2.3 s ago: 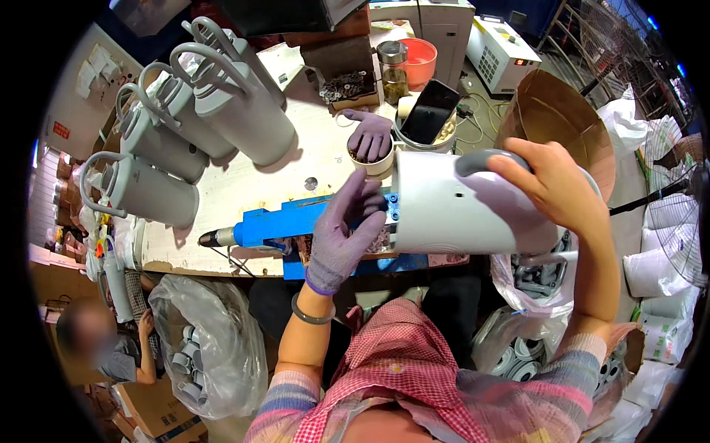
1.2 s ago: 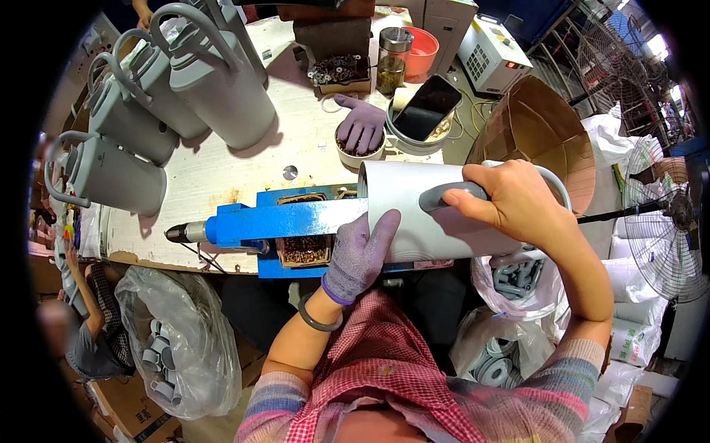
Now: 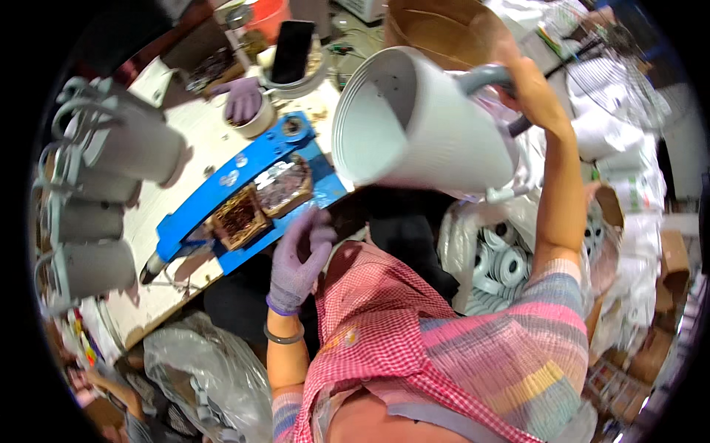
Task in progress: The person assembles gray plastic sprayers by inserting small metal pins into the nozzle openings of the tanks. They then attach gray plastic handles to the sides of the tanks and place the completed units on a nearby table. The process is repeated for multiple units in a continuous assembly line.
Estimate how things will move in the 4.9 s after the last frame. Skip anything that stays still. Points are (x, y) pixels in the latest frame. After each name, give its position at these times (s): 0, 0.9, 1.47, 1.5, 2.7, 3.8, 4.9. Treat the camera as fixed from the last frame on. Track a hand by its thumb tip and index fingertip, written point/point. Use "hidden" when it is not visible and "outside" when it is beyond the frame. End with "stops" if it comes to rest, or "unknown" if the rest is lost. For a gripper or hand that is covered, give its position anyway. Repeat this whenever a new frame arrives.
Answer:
gray plastic tank with loop handle: (427, 127) (344, 243) (346, 264) (342, 262) (221, 333) (119, 308) (115, 324)
gray plastic tank with loop handle: (131, 144) (131, 144) (131, 144) (131, 144) (131, 144) (134, 136) (416, 181)
dark gray side handle: (494, 78) (304, 154) (314, 187) (302, 186) (130, 319) (94, 281) (95, 284)
round gray base cap: hidden hidden (456, 217) (447, 214) (287, 209) (164, 296) (152, 309)
left hand: (330, 241)/(318, 206) (264, 267)/(250, 247) (269, 293)/(264, 272) (264, 296)/(259, 275) (190, 432)/(173, 420) (67, 331)/(64, 326) (243, 221)/(234, 207)
right hand: (498, 56)/(490, 91) (490, 273)/(507, 264) (480, 287)/(502, 248) (471, 291)/(496, 249) (306, 329)/(262, 285) (80, 100)/(95, 81) (535, 159)/(512, 145)

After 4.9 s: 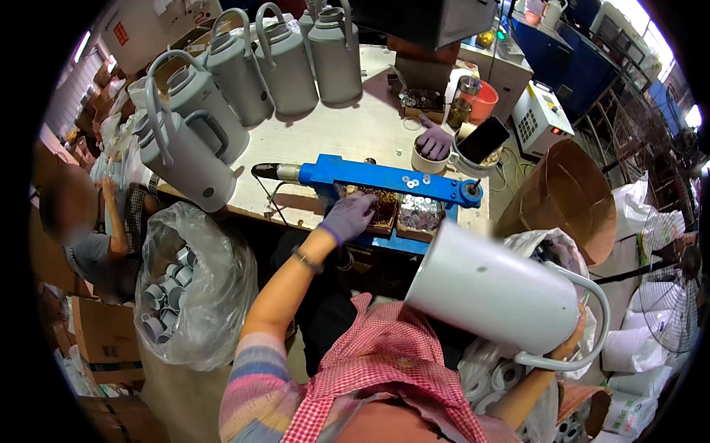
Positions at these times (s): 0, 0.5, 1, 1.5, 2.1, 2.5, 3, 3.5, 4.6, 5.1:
gray plastic tank with loop handle: (494, 290) (525, 291) (516, 282) (516, 286) (520, 286) (516, 288) (517, 289) (516, 227) (412, 203) (407, 203)
left hand: (377, 214)/(377, 199) (377, 205)/(373, 199) (465, 183)/(465, 175) (478, 188)/(476, 180) (412, 202)/(414, 174) (405, 193)/(406, 180) (478, 191)/(478, 181) (455, 200)/(454, 182) (349, 179)/(353, 190) (339, 185)/(344, 190)
right hand: (582, 320)/(573, 303) (585, 336)/(579, 320) (581, 326)/(577, 311) (586, 324)/(580, 310) (593, 321)/(585, 305) (590, 317)/(582, 304) (588, 325)/(581, 311) (599, 249)/(587, 239) (515, 199)/(510, 191) (512, 196)/(508, 187)

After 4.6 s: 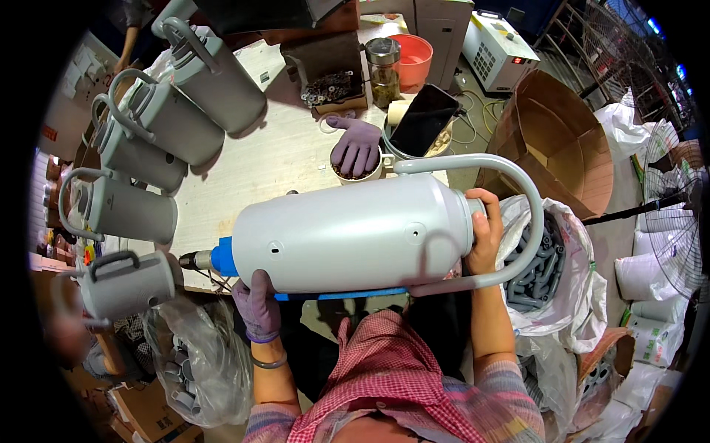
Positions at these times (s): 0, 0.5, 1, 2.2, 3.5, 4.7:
gray plastic tank with loop handle: (349, 236) (344, 236) (340, 240) (334, 226) (332, 248) (309, 260)
dark gray side handle: hidden hidden hidden (569, 304) (304, 176) (296, 199)
left hand: (252, 268)/(267, 267) (247, 275)/(258, 269) (236, 276)/(239, 260) (239, 259)/(242, 244) (273, 259)/(276, 248) (270, 262)/(268, 245)
right hand: (477, 214)/(469, 196) (470, 214)/(464, 194) (510, 239)/(507, 229) (556, 311)/(567, 306) (337, 194)/(325, 158) (311, 232)/(324, 185)

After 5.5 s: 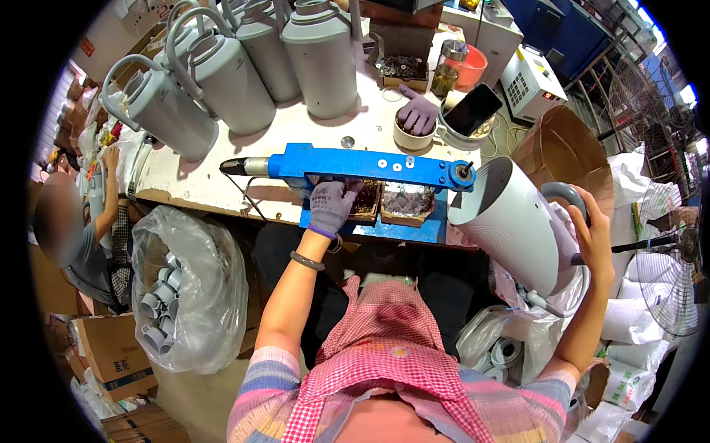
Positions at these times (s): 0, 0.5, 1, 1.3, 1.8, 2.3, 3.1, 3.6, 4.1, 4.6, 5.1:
gray plastic tank with loop handle: (516, 227) (517, 224) (518, 219) (511, 215) (511, 227) (515, 224) (489, 179) (485, 180) (482, 178) (485, 182) (532, 254)
dark gray side handle: (568, 196) (567, 210) (561, 209) (554, 204) (558, 216) (559, 216) (498, 141) (491, 157) (490, 158) (492, 157) (597, 255)
left hand: (357, 191)/(349, 190) (382, 196)/(380, 188) (469, 167)/(467, 161) (468, 177)/(466, 153) (376, 184)/(376, 172) (467, 171)/(467, 158) (438, 168)/(437, 180) (442, 169)/(439, 182) (443, 169)/(443, 178) (444, 167)/(442, 178) (417, 272)/(429, 256)
right hand: (571, 206)/(571, 189) (568, 223)/(571, 205) (560, 221)/(565, 205) (555, 218)/(560, 201) (559, 225)/(563, 210) (561, 224)/(563, 212) (500, 147)/(513, 149) (491, 156)/(516, 169) (489, 160)/(514, 166) (487, 158)/(513, 164) (612, 238)/(590, 254)

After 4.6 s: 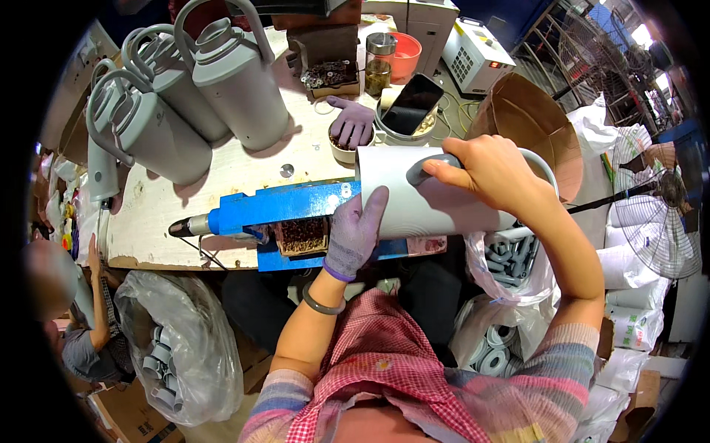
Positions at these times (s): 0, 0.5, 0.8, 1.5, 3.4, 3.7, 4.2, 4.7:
gray plastic tank with loop handle: (433, 194) (495, 247) (503, 364) (324, 256) (269, 335) (268, 323) (219, 380) (103, 256)
dark gray side handle: (435, 165) (567, 229) (537, 283) hidden (176, 292) (191, 276) (278, 385) (84, 211)
round gray base cap: hidden hidden hidden hidden (408, 265) (377, 259) (276, 284) (164, 256)
left hand: (383, 189)/(387, 196) (383, 296)/(392, 276) (426, 328)/(436, 314) (272, 289)/(266, 272) (163, 387)/(154, 367) (179, 367)/(174, 355) outside (42, 246)/(41, 249)
right hand: (429, 170)/(462, 166) (587, 219)/(566, 238) (559, 289)/(533, 285) (463, 387)/(468, 388) (424, 387)/(409, 326) (452, 273)/(353, 227) (249, 272)/(245, 287) (204, 279)/(193, 256)

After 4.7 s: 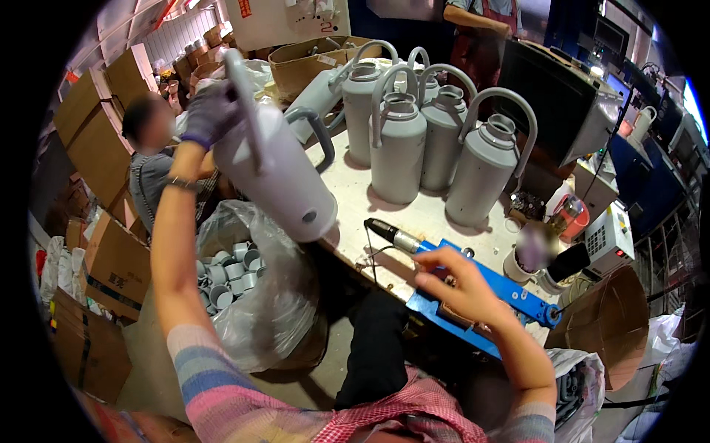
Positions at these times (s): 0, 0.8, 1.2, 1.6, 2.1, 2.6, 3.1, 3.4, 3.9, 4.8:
gray plastic tank with loop handle: (275, 172) (305, 150) (310, 154) stops
gray plastic tank with loop handle: (397, 152) (410, 150) (442, 298) (516, 386) (547, 390) (534, 401) (531, 398) (535, 393) (539, 397) (530, 399)
dark gray side handle: (318, 131) hidden hidden hidden hidden (341, 125) stops
round gray base cap: (316, 225) (321, 204) (321, 195) stops
left hand: (249, 97)/(236, 95) (305, 149)/(286, 133) (328, 266)/(361, 256) (444, 309)/(450, 296) (465, 297)/(461, 291) (485, 314)/(485, 309) (557, 309)/(556, 302) (558, 314)/(558, 305) (505, 307)/(514, 289) (557, 313)/(559, 303)
right hand: (421, 281)/(417, 259) (551, 105)/(534, 118) (606, 324)/(601, 264) (588, 417)/(589, 405) outside/(581, 435) outside/(581, 433) (582, 440)/(581, 428) (585, 434)/(584, 423) (589, 433)/(586, 422) (579, 434)/(580, 427)

